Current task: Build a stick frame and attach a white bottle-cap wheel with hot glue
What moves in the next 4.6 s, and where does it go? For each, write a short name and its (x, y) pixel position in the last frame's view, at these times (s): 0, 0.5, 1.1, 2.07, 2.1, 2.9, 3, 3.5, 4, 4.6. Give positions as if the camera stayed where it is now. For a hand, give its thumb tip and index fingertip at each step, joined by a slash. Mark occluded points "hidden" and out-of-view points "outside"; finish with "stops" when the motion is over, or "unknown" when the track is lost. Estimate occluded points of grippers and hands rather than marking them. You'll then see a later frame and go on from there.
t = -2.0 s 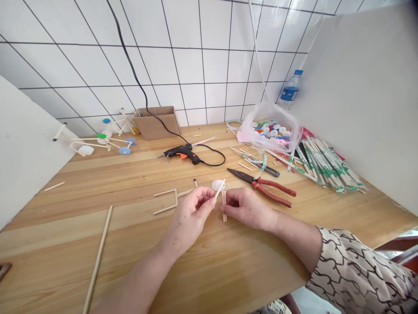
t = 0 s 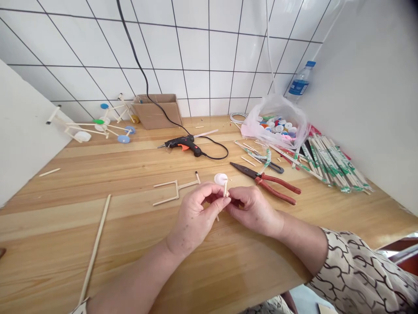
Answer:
bunch of short wooden sticks: (225, 191) (227, 194) (229, 201) (229, 201) (229, 202) (231, 205) (232, 207) (233, 208) (232, 207) (233, 202)
left hand: (229, 198)/(228, 202) (228, 199)/(229, 203) (226, 203)/(231, 210) (225, 205)/(229, 213) (226, 206)/(230, 213) stops
right hand: (225, 203)/(231, 213) (227, 204)/(232, 213) (228, 207)/(231, 215) (230, 210)/(230, 217) (230, 210)/(230, 217) (230, 212)/(231, 216) stops

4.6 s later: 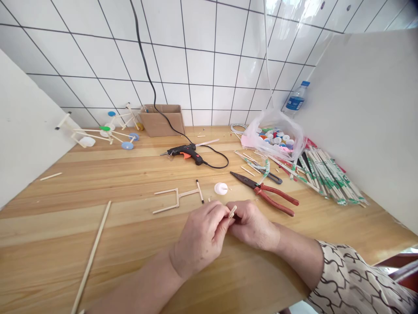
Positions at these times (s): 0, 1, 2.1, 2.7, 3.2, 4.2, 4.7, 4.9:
bunch of short wooden sticks: (233, 212) (243, 194) (241, 194) (243, 194) (244, 191) (241, 194) (240, 198) (239, 200)
left hand: (228, 218)/(230, 225) (237, 217)/(239, 220) (232, 211)/(236, 213) (235, 215)/(236, 215) (233, 214)/(232, 221) (234, 214)/(229, 224) (234, 209)/(230, 224) (234, 210)/(231, 224)
right hand: (229, 224)/(231, 229) (237, 206)/(240, 206) (235, 203)/(239, 204) (236, 203)/(239, 202) (232, 208)/(239, 207) (239, 189)/(239, 196) (239, 190)/(240, 198) (235, 193)/(238, 201)

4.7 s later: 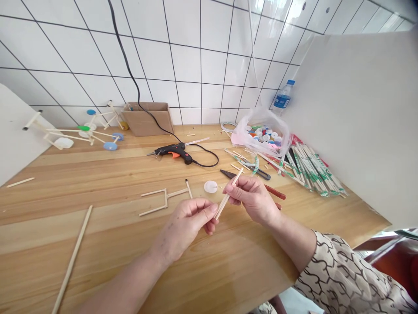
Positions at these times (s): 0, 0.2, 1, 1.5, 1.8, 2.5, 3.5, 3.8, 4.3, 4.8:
red-handled pliers: (269, 191) (269, 191) (269, 191) (269, 191) (269, 191) (269, 191) (269, 191) (251, 184) (252, 187) (247, 203)
bunch of short wooden sticks: (228, 194) (227, 197) (223, 196) (223, 196) (210, 190) (217, 198) (215, 194) (210, 192) (208, 191) (204, 187)
left hand: (221, 206)/(218, 221) (221, 207)/(219, 221) (223, 208)/(227, 201) (219, 205)/(220, 193) (210, 199)/(215, 189) (215, 205)/(222, 205) (215, 200)/(214, 212) (212, 195)/(213, 205) (210, 194)/(212, 204) (205, 193)/(209, 200)
right hand: (226, 187)/(228, 195) (222, 190)/(225, 198) (213, 203)/(217, 215) (214, 203)/(215, 212) (216, 197)/(213, 198) (214, 198)/(219, 202) (216, 194)/(223, 201) (254, 197)/(256, 196) (259, 198)/(264, 202) (259, 224)/(245, 216)

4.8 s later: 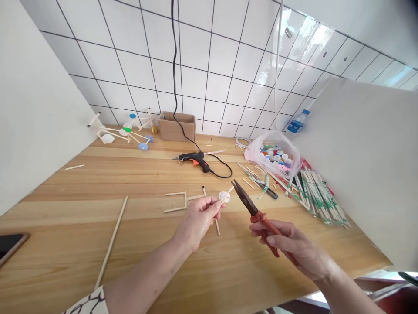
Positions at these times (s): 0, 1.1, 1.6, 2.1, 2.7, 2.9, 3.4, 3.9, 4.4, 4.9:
red-handled pliers: (259, 218) (247, 225) (247, 223) (246, 223) (245, 224) (246, 224) (246, 224) (250, 226) (249, 224) (248, 220)
bunch of short wooden sticks: (223, 198) (228, 211) (228, 213) (227, 213) (226, 214) (227, 213) (227, 215) (229, 216) (229, 214) (226, 209)
left hand: (225, 204)/(225, 210) (227, 213)/(229, 221) (227, 216)/(228, 224) (225, 217)/(227, 227) (225, 217)/(224, 229) (225, 216)/(229, 227) (225, 216)/(225, 229) (228, 218)/(227, 231) (226, 217)/(226, 228) (228, 210)/(226, 224)
right hand: (267, 238)/(255, 229) (256, 249)/(244, 230) (256, 248)/(245, 233) (253, 247)/(242, 232) (250, 246)/(242, 237) (253, 247)/(242, 228) (249, 244)/(246, 231) (254, 247)/(247, 237) (258, 248)/(249, 239) (256, 243)/(249, 235)

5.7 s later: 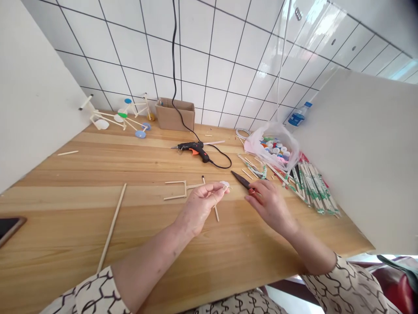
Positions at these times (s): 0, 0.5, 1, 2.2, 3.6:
bunch of short wooden sticks: (223, 189) (225, 189) (226, 197) (220, 203) (222, 202)
short wooden stick: (216, 213) (216, 213) (217, 209) (216, 204) (217, 198)
left hand: (230, 190)/(230, 191) (228, 191)/(230, 191) (215, 197)/(215, 205) (212, 213)/(213, 222) (217, 224)/(223, 216)
right hand: (247, 197)/(248, 190) (222, 199)/(222, 204) (226, 206)/(230, 212) (225, 212)/(227, 220) (225, 213)/(222, 218)

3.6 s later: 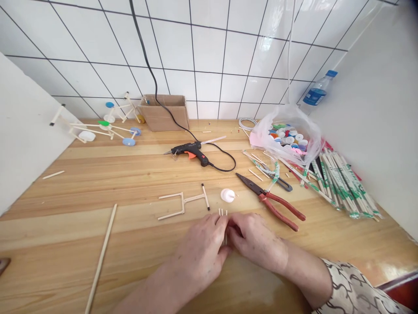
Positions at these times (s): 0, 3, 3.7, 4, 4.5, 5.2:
red-handled pliers: (268, 198) (268, 190) (276, 191) stops
bunch of short wooden sticks: (225, 222) (227, 233) (227, 223) (226, 218) (226, 218) (226, 227)
short wooden stick: (219, 215) (223, 233) (222, 222) (221, 217) (221, 214) (222, 227)
short wooden stick: hidden hidden hidden hidden (268, 147) (232, 228)
left hand: (223, 245)/(230, 233) (158, 185)/(158, 190) (239, 249)/(240, 262) (231, 239)/(231, 249) (219, 234)/(222, 240) (215, 228)/(217, 233)
right hand: (232, 229)/(229, 235) (273, 195)/(270, 190) (264, 167)/(264, 162) unknown

